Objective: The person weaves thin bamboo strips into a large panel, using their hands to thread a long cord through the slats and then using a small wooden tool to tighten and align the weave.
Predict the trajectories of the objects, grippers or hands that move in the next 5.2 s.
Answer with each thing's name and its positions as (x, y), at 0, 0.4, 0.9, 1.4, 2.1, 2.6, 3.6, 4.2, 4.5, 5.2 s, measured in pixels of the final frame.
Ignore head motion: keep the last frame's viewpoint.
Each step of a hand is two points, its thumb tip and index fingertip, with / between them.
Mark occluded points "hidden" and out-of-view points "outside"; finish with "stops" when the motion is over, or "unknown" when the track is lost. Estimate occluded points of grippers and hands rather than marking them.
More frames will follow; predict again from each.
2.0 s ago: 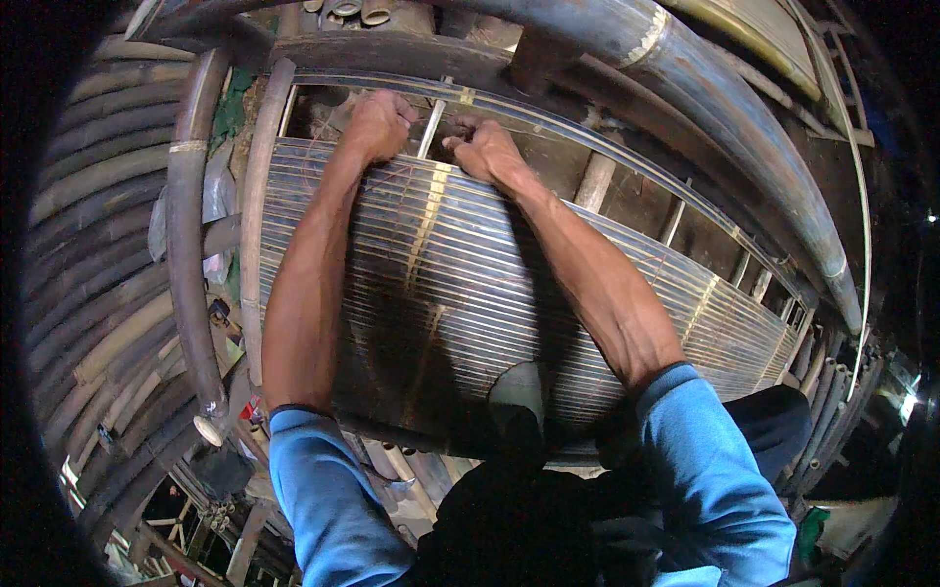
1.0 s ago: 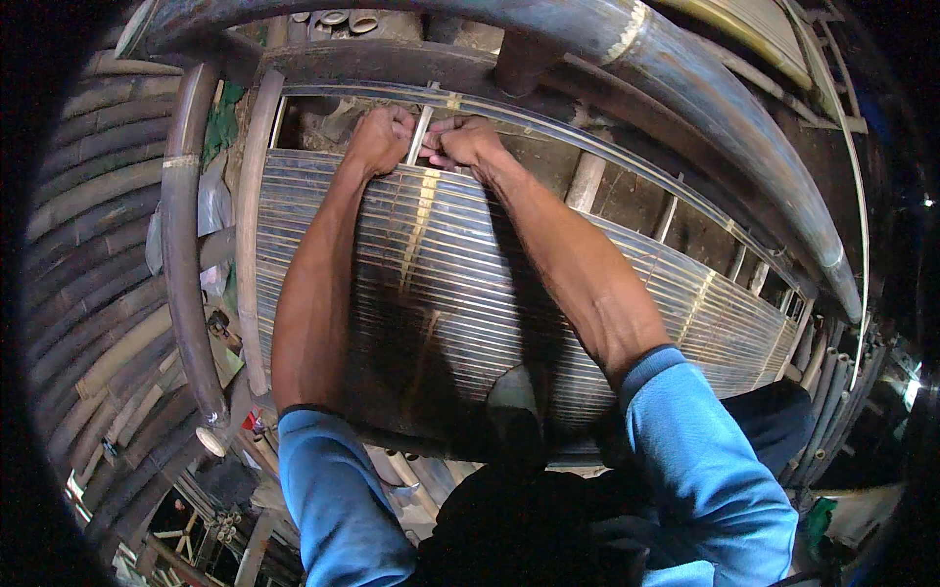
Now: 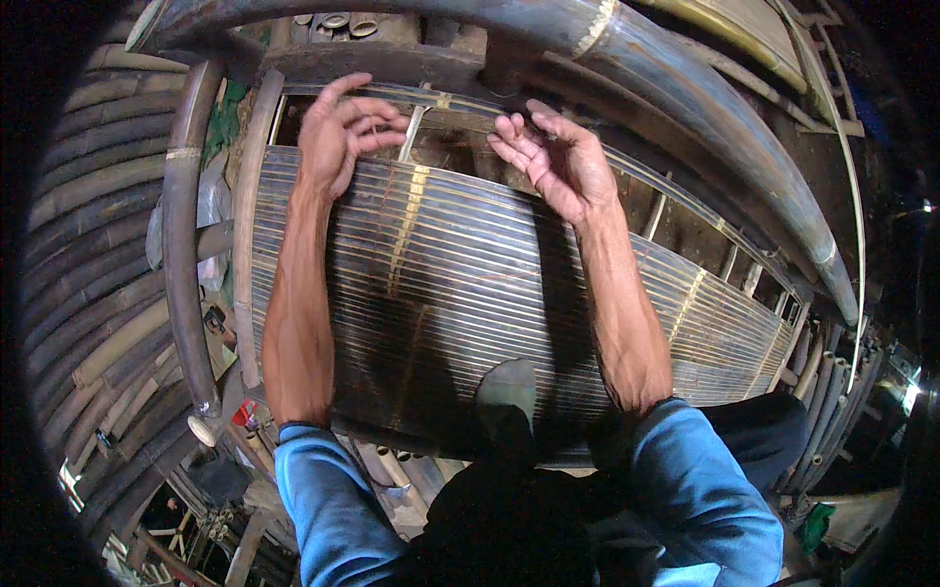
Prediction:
thin reddish-brown cord: (426, 144) (415, 151) (296, 277) (304, 274) (375, 203) (374, 209) (311, 225) hidden hidden hidden
thin reddish-brown cord: hidden hidden hidden hidden hidden hidden hidden (635, 250) (636, 261) (629, 227)
left hand: (373, 102)/(371, 76) (366, 170)/(350, 131) (175, 449)/(180, 464) (218, 413)/(202, 415) (352, 233)/(344, 234) (342, 234)/(357, 245) (258, 243)/(260, 258) (602, 258)/(599, 249) (603, 282)/(589, 287) (613, 199)/(600, 200)
right hand: (534, 119)/(524, 107) (521, 115)/(515, 102) (434, 140)/(435, 123) (460, 171)/(465, 178) (408, 167)/(413, 148) (407, 167)/(408, 150) (654, 206)/(653, 203) (676, 248)/(675, 251) (664, 262)/(678, 235) (654, 227)/(647, 208)

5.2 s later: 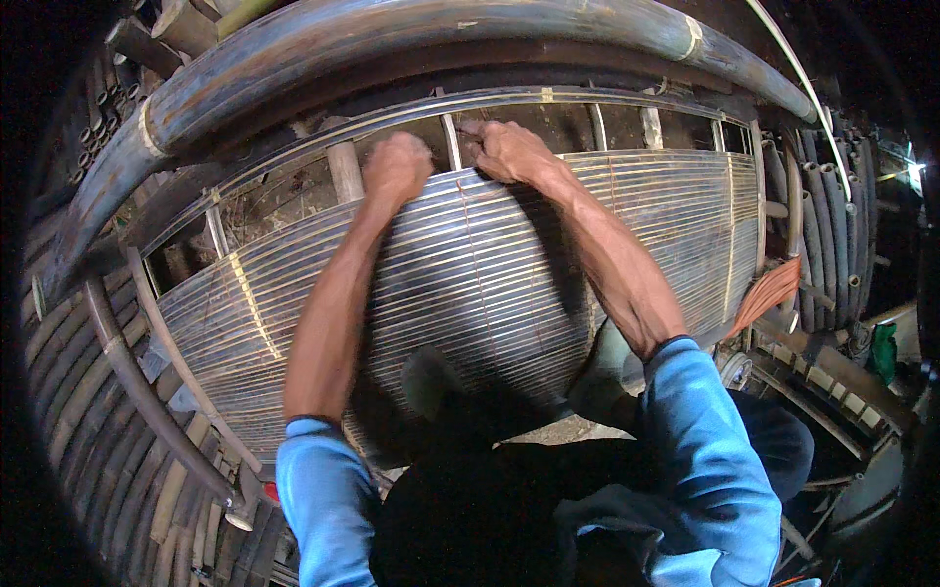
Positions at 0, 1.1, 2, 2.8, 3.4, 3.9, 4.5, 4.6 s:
thin reddish-brown cord: (454, 164) (450, 216) (384, 247) (451, 200) (324, 294) (406, 193) (425, 211) (423, 207)
left hand: (418, 151)/(412, 159) (479, 261)/(483, 250) (192, 537)/(201, 538) (398, 234)/(392, 243) (178, 482)/(184, 487) (352, 259)/(315, 230) (386, 259)/(405, 275) (366, 251)/(400, 274)

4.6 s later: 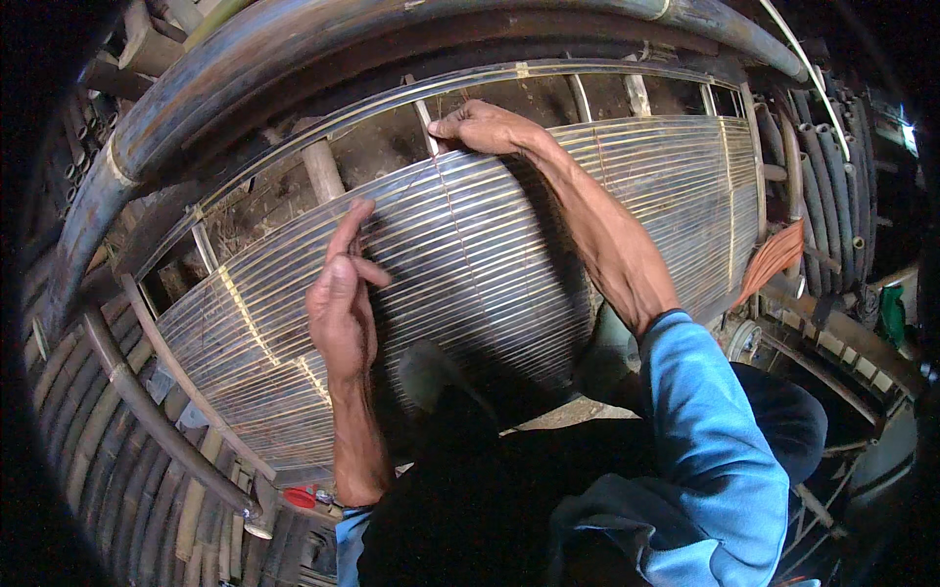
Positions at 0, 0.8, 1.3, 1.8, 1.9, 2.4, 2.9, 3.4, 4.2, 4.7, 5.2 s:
thin reddish-brown cord: (402, 198) (393, 271) (388, 251) hidden hidden hidden hidden hidden hidden hidden hidden
thin reddish-brown cord: hidden hidden hidden (598, 139) (599, 125) (540, 99) (573, 96) (607, 115) (585, 111) (587, 128) (712, 223)
left hand: (343, 251)/(382, 270) (326, 296)/(364, 334) (311, 307)/(337, 342) (433, 211)/(385, 163) (618, 200)/(601, 125) (406, 122)/(413, 135) (552, 108)/(550, 115) (513, 115)/(511, 116) (527, 113)/(517, 114) (544, 122)/(538, 103) (665, 265)/(654, 261)
right hand: (426, 125)/(437, 147) (410, 266)/(418, 235) (522, 161)/(540, 136) (601, 139)/(599, 156) (613, 130)/(604, 129) (648, 119)/(643, 105) (586, 107)/(577, 95) (788, 185)/(783, 188) (847, 334)/(851, 330) (614, 155)/(613, 163) (770, 185)/(754, 193)

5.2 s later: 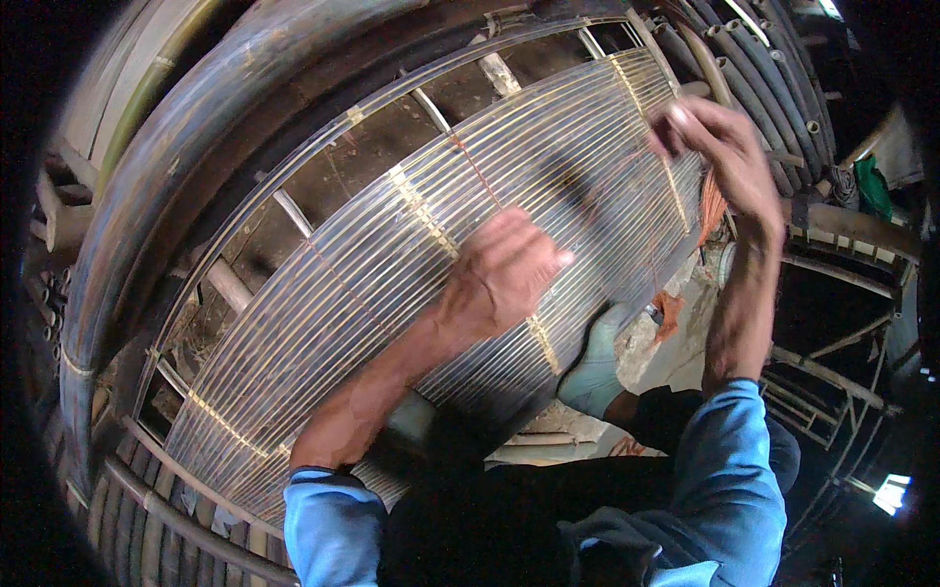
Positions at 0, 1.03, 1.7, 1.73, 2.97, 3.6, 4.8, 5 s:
thin reddish-brown cord: (602, 191) (490, 155) (463, 145) (465, 145) (546, 116) (626, 272) hidden hidden
left hand: (563, 260)/(550, 260) (433, 128)/(442, 133) (440, 137)/(439, 152) (441, 138)/(439, 151) (434, 140)/(436, 148) (441, 131)/(430, 146) (257, 265)/(269, 260) (302, 222)/(302, 212)
right hand: (660, 115)/(647, 132) (532, 170)/(528, 205) (492, 152)/(512, 160) (492, 156)/(514, 164) (634, 97)/(629, 121) (802, 404)/(798, 409) (601, 56)/(601, 59) (610, 60)/(615, 56)

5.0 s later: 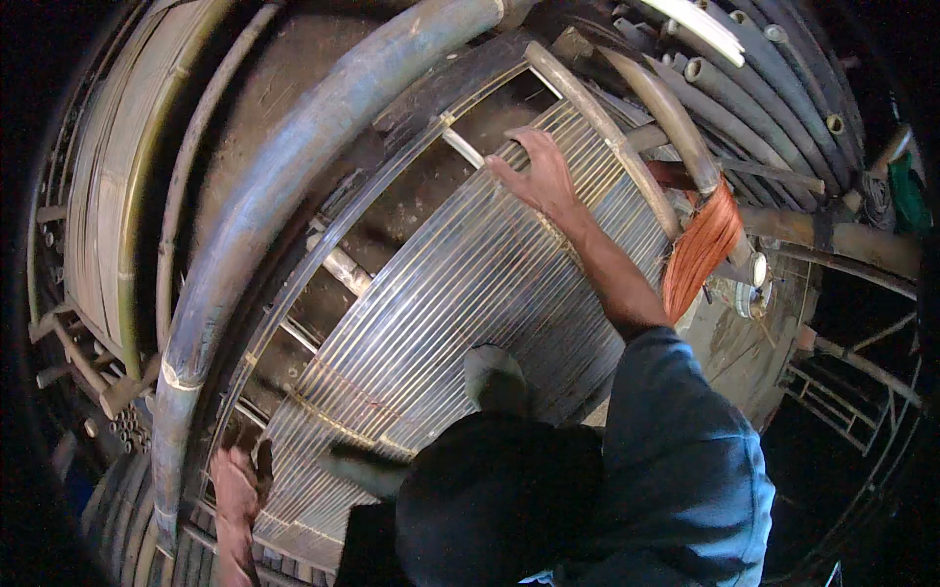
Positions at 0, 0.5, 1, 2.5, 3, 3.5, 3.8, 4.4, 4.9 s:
thin reddish-brown cord: hidden (495, 203) (504, 186) (471, 129) (456, 135) (481, 115) (519, 135) (480, 158) (464, 193)
left hand: (248, 452)/(247, 440) (480, 264)/(472, 240) (524, 230)/(530, 223) (443, 162)/(451, 165) (444, 162)/(453, 154) (450, 177)/(446, 168) (485, 173)/(473, 135) (424, 171)/(412, 181) (440, 205)/(434, 199)
right hand: (493, 163)/(508, 142) (503, 199)/(516, 192) (508, 151)/(496, 158) (505, 148)/(493, 141) (477, 150)/(463, 140) (521, 121)/(521, 121) (555, 130)/(554, 124) (519, 159)/(525, 146) (478, 231)/(484, 228)

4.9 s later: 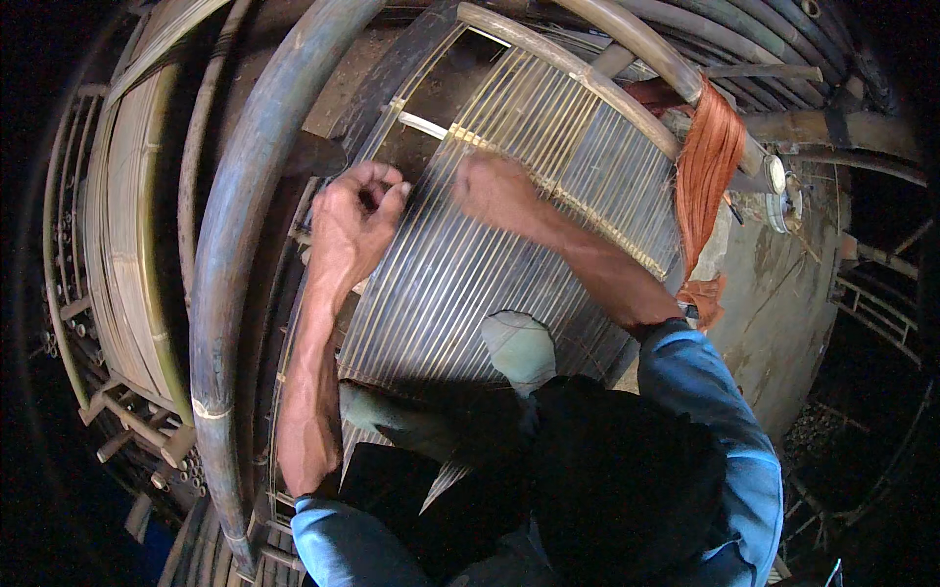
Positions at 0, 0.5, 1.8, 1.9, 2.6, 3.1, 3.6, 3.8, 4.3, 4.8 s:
thin reddish-brown cord: (429, 169) (431, 150) (420, 108) (421, 137) (426, 102) (418, 112) (414, 107) (414, 114) (441, 104) (561, 162)
left hand: (398, 189)/(393, 185) (429, 157)/(423, 140) (317, 211)/(318, 208) (347, 215)/(343, 212) (399, 215)/(387, 211) (376, 190)/(385, 187) (404, 159)/(396, 159) (420, 143)/(415, 145) (408, 150)/(417, 147) (416, 153)/(422, 145)
right hand: (460, 202)/(467, 197) (448, 152)/(439, 132) (553, 22)/(552, 18) (529, 36)/(529, 34) (457, 83)/(448, 80) (472, 60)/(467, 68) (443, 109)/(433, 102) (441, 118)/(423, 116) (511, 94)/(502, 98) (821, 265)/(806, 250)

